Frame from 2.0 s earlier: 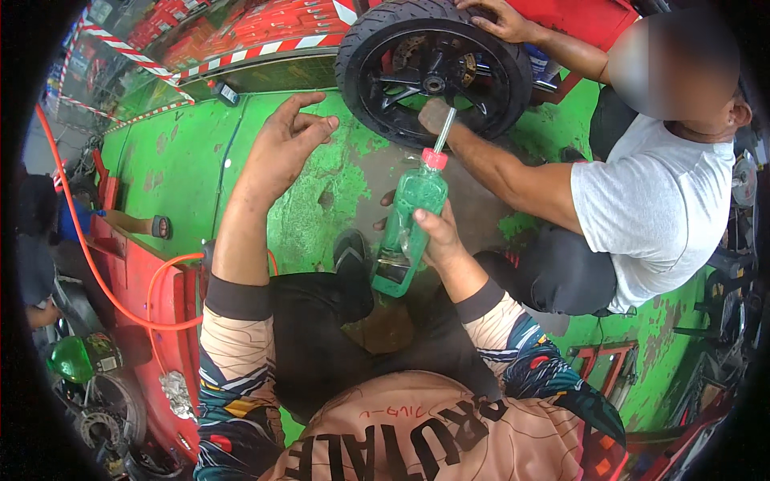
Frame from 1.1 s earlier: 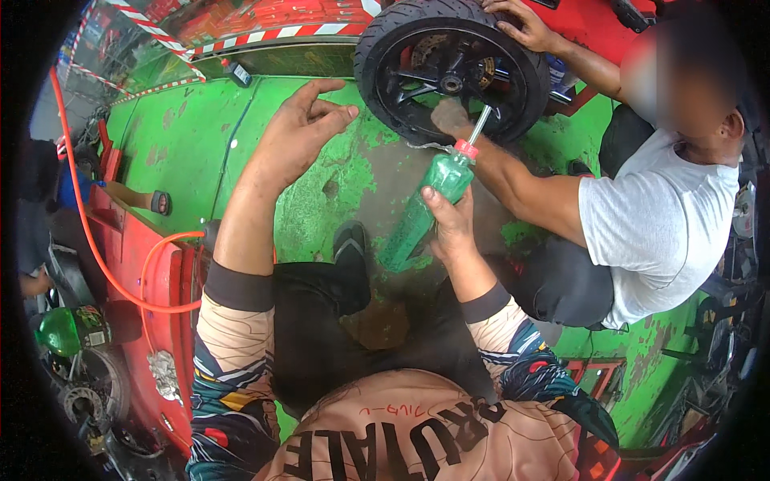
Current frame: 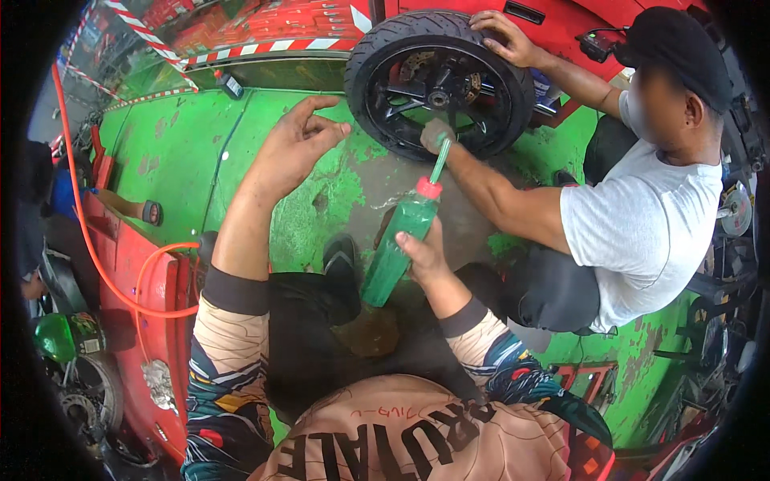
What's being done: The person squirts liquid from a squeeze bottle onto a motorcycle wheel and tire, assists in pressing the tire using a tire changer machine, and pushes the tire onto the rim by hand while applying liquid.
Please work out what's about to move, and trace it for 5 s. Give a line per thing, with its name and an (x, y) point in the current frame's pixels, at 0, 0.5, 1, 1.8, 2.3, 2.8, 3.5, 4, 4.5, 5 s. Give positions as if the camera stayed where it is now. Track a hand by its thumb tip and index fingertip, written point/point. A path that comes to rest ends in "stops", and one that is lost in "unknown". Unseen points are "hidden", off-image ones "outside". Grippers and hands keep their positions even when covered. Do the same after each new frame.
green squeeze bottle with red cap: (401, 247) (399, 223) (400, 196) (427, 199) (423, 182) (408, 186) (413, 193) stops
left hand: (346, 130)/(340, 107) (343, 134)/(342, 110) (408, 154)/(407, 149) (405, 150)/(409, 137) (416, 151)/(425, 139) (396, 163)/(407, 151) (400, 174)/(411, 161) (402, 173)/(412, 163) stops
right hand: (408, 222)/(415, 195) (385, 227)/(413, 189) (388, 190)/(416, 172) (415, 201)/(441, 187) (412, 184)/(431, 169) (397, 191)/(419, 178) (401, 198)/(423, 185) stops

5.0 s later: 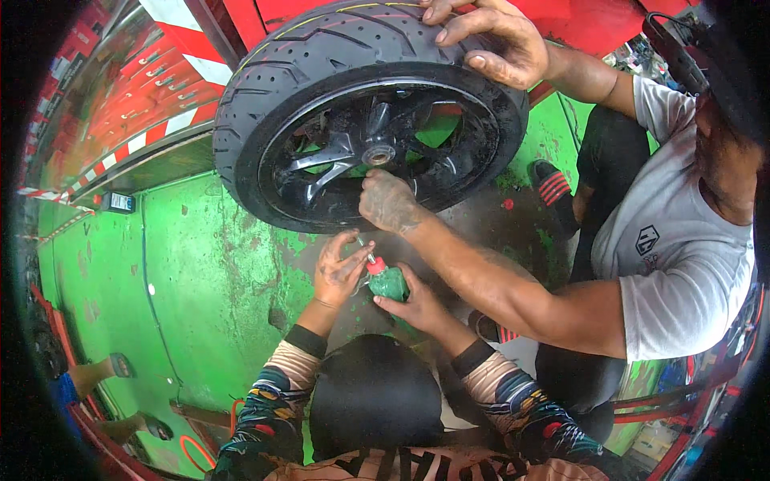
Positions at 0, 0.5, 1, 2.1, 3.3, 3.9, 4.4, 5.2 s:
green squeeze bottle with red cap: (387, 284) (387, 285) (387, 283) (394, 286) (399, 274) (411, 243) (412, 239) (416, 236)
left hand: (365, 260)/(371, 245) (364, 260)/(371, 245) (364, 259)/(372, 245) (366, 248)/(373, 233) (377, 221)/(376, 208) (384, 184)/(381, 178) stops
right hand: (378, 301)/(395, 265) (378, 303)/(394, 266) (377, 302)/(394, 265) (379, 296)/(393, 262) (381, 271)/(395, 250) (387, 227)/(404, 215) (388, 224)/(406, 212) (392, 220)/(406, 211)

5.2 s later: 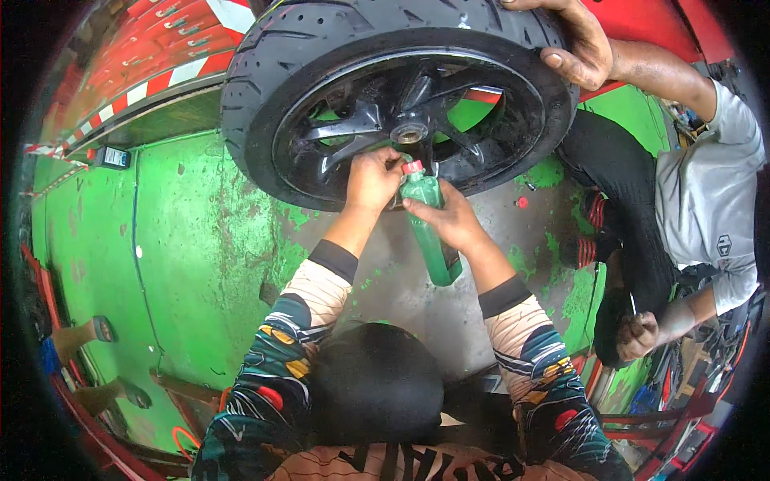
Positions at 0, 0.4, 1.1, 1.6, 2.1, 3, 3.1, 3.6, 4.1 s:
green squeeze bottle with red cap: (431, 224) (437, 221) (441, 223) (458, 224) (465, 200) (466, 200) (467, 200) (467, 208) (438, 231)
left hand: (405, 162)/(398, 160) (406, 163)/(400, 160) (406, 161)/(406, 153) (401, 186)/(395, 168) (448, 171)/(460, 169) (445, 170)/(457, 170) (447, 170)/(459, 172) (444, 172)/(458, 173) (441, 204)/(437, 197)
right hand: (410, 204)/(423, 196) (415, 197)/(426, 188) (418, 197)/(431, 194) (428, 219)/(453, 178) (464, 219)/(492, 185) (475, 230)/(475, 207) (476, 230)/(476, 211) (467, 233)/(472, 215) (443, 245)/(472, 211)

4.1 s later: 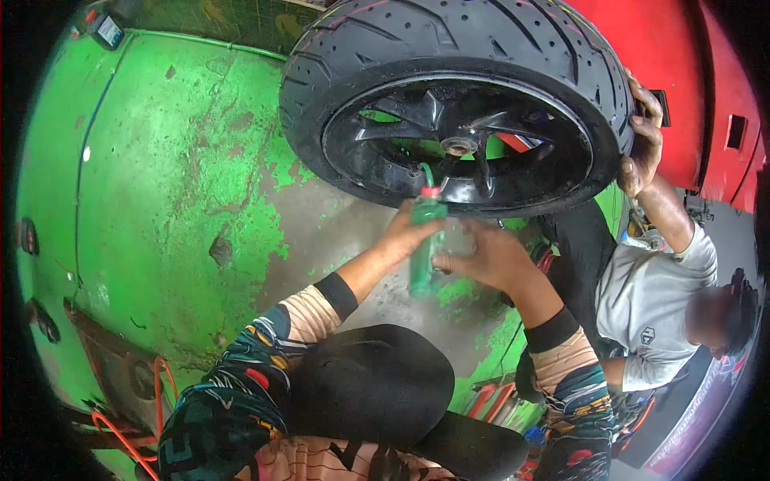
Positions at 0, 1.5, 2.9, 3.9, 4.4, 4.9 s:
green squeeze bottle with red cap: (426, 240) (398, 251) (322, 261) (367, 301) stops
left hand: (440, 217)/(433, 208) (399, 274)/(415, 234) (302, 273)/(311, 230) (301, 339)/(218, 254) unknown
right hand: (440, 259)/(467, 235) (448, 274)/(455, 255) (352, 291)/(358, 258) (417, 244)/(415, 230) (522, 342)/(481, 379) (383, 311)/(392, 214)

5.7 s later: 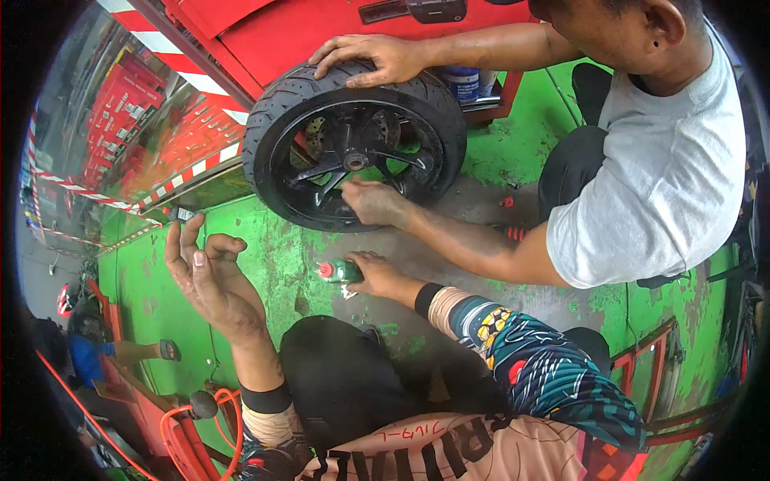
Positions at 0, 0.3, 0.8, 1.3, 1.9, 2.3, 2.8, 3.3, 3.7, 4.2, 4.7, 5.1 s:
green squeeze bottle with red cap: (342, 272) (340, 274) (383, 286) (591, 436) hidden hidden hidden hidden hidden hidden hidden hidden
left hand: (196, 255)/(177, 220) (200, 249)/(182, 214) (243, 228)/(231, 207) (172, 347)/(139, 292) unknown
right hand: (351, 288)/(349, 257) (341, 289)/(343, 258) (380, 301)/(389, 271) (562, 474)/(610, 394) unknown

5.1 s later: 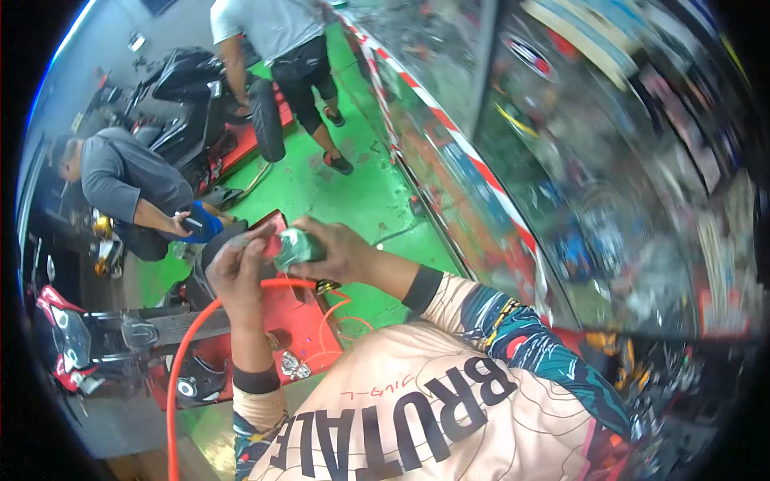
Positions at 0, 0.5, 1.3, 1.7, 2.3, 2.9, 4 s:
green squeeze bottle with red cap: (295, 248) (248, 249) (235, 96) (270, 42) (290, 8) (283, 12) (264, 6)
left hand: (258, 240)/(262, 237) (228, 267)/(226, 265) (224, 96)/(222, 96) (246, 106)/(238, 108) (258, 105)/(257, 111) (260, 52)/(254, 59) (187, 46)/(183, 57)
right hand: (296, 273)/(294, 230) (264, 257)/(241, 244) (238, 105)/(231, 99) (267, 48)/(268, 39) (285, 11)/(291, 4) (280, 14)/(284, 9) (261, 8)/(264, 4)

